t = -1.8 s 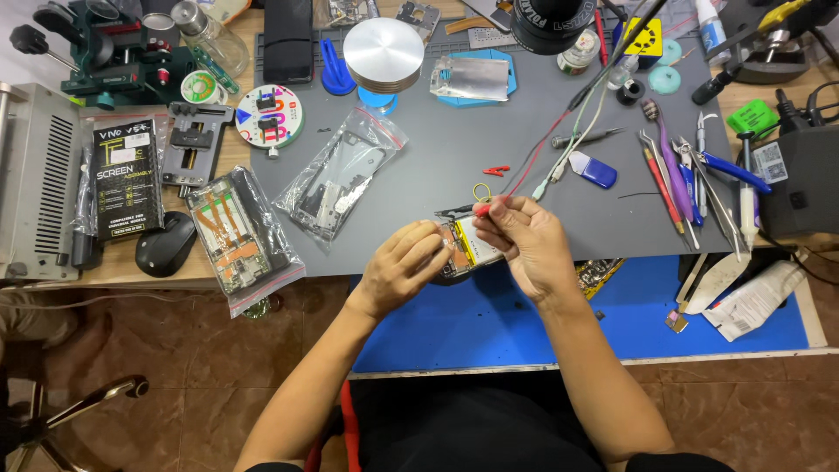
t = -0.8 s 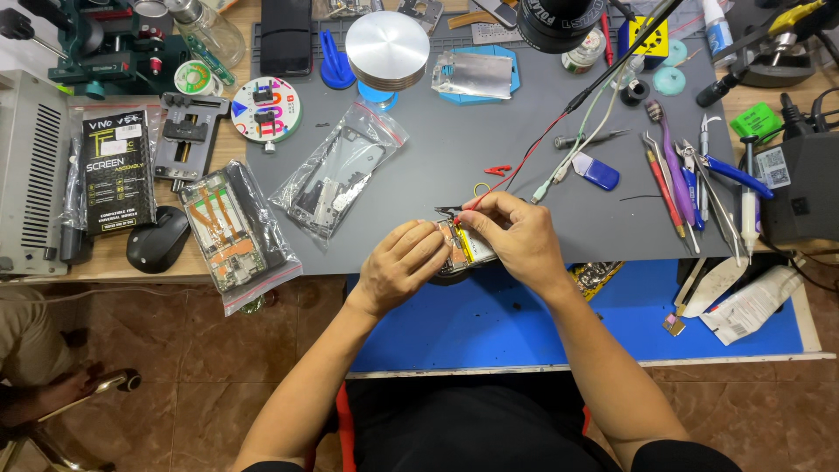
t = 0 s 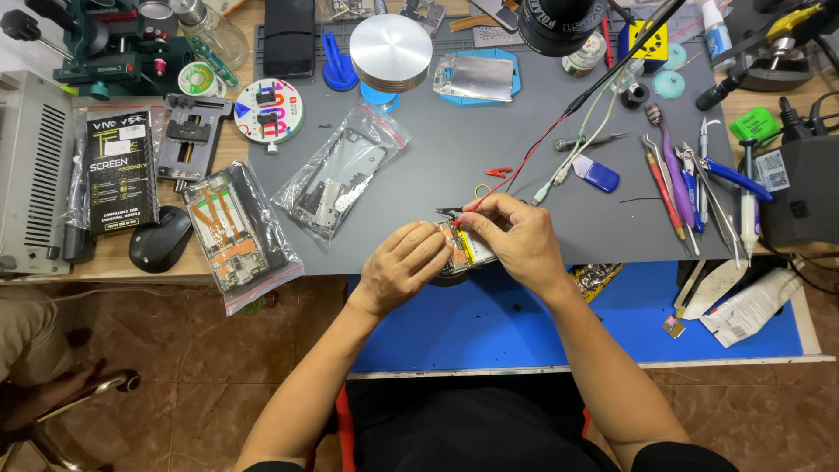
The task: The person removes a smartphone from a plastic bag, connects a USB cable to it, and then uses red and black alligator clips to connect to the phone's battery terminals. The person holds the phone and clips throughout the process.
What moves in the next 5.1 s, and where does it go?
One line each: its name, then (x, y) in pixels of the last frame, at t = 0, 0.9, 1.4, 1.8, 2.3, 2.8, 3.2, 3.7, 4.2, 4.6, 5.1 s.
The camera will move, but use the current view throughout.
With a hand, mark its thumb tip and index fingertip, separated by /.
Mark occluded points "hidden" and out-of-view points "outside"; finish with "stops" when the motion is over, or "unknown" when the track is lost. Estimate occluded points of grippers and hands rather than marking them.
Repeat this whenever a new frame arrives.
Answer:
opened smartphone with exposed battery: (469, 245) (470, 245) (471, 239) (487, 225) (478, 235) (477, 233) (487, 232) (486, 228) (480, 227) stops
red alligator clip with lead: (468, 211) (461, 207) (456, 208) stops
black alligator clip with lead: (450, 212) hidden hidden (461, 205) (463, 204) (464, 203) (472, 202) (472, 202) (471, 201) (464, 201) (461, 199)
right hand: (463, 215)/(464, 213) (465, 214)/(454, 211) (467, 216)/(457, 213) (497, 210)/(493, 200) (484, 241)/(485, 238) (482, 245)/(481, 239) (499, 244)/(494, 247) (505, 239)/(495, 244) (498, 245)/(491, 244) (483, 242)/(480, 239) (481, 238)/(478, 238)

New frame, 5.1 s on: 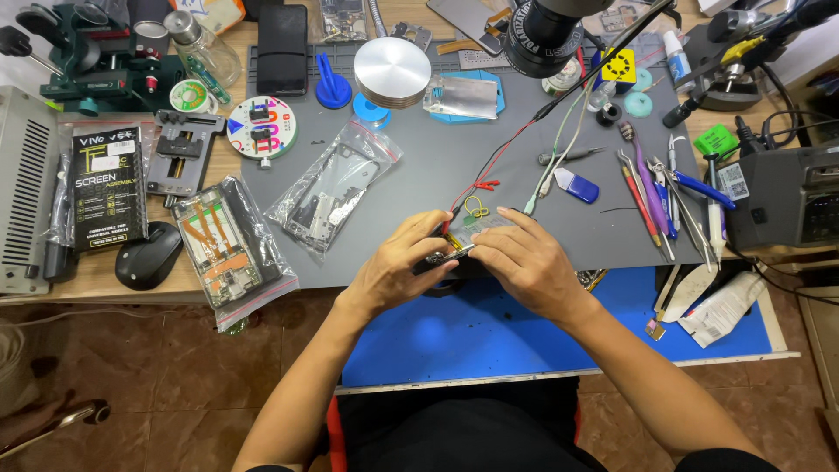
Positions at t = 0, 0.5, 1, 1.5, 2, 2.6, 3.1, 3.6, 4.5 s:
opened smartphone with exposed battery: (469, 239) (466, 257) (468, 257) (462, 251) stops
red alligator clip with lead: (446, 224) (449, 221) (462, 218) (453, 220) stops
black alligator clip with lead: (455, 212) (454, 212) (450, 216) (435, 219) stops
left hand: (457, 260)/(450, 250) (459, 270)/(450, 261) (455, 274)/(446, 265) (452, 276)/(442, 261) (451, 277)/(442, 261) (450, 275)/(442, 262) (446, 268)/(441, 258) stops
right hand: (475, 249)/(472, 249) (471, 265)/(468, 248) (459, 222)/(461, 223) (454, 220)/(458, 224) stops

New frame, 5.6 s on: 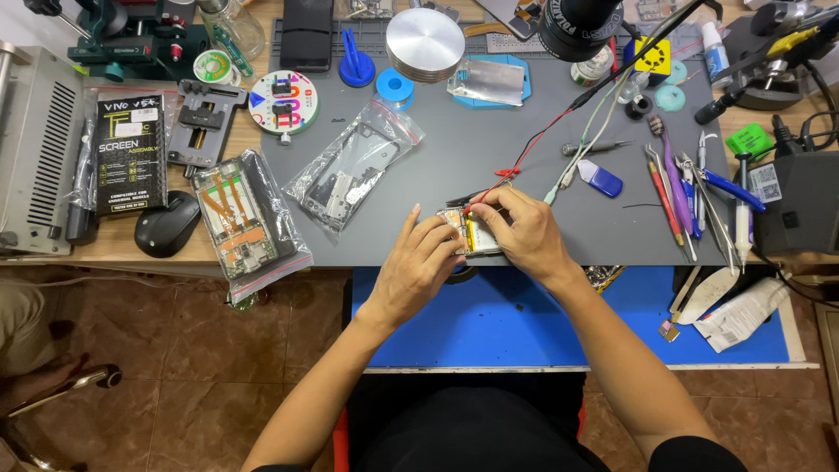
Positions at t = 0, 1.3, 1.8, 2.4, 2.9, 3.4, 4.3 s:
opened smartphone with exposed battery: (477, 233) (481, 237) (495, 227) (499, 223) (503, 223) (501, 224) (497, 232)
left hand: (464, 255)/(461, 241) (473, 254)/(477, 235) (474, 254)/(466, 244) (474, 256)/(468, 246) (475, 263)/(469, 258) (474, 263)/(470, 259) (478, 260)/(481, 237)
right hand: (473, 205)/(478, 210) (475, 212)/(475, 207) (500, 251)/(499, 238) (484, 284)/(481, 259) (491, 288)/(487, 260) (488, 287)/(487, 261) (489, 286)/(509, 246)

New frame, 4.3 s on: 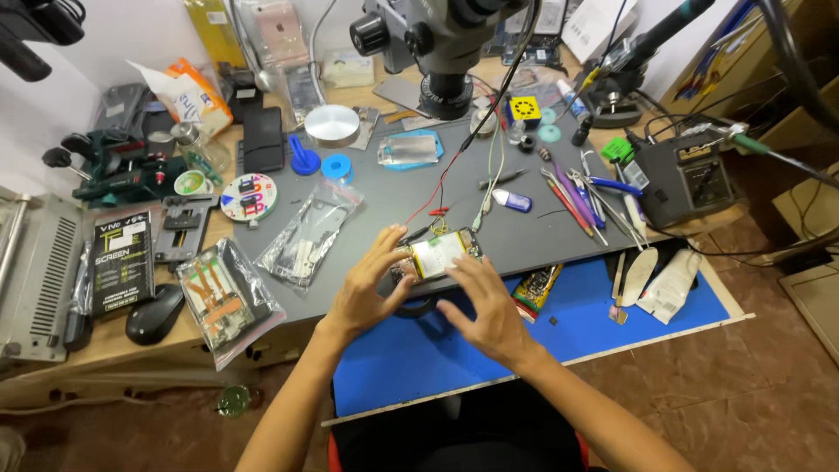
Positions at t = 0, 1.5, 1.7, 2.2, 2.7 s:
red alligator clip with lead: (400, 235) (435, 208) (477, 175) hidden hidden
black alligator clip with lead: (416, 235) (446, 211) (495, 204) hidden hidden
small loose red clip: (438, 211) (438, 211) (438, 211) (480, 179) (438, 180)
left hand: (419, 274)/(415, 254) (414, 285)/(383, 247) (413, 287)/(387, 236) (411, 207)/(417, 180) (443, 177)/(440, 178)
right hand: (439, 300)/(447, 262) (443, 208)/(442, 202) (489, 198)/(490, 188) (481, 185)/(485, 181) (475, 182)/(478, 181)

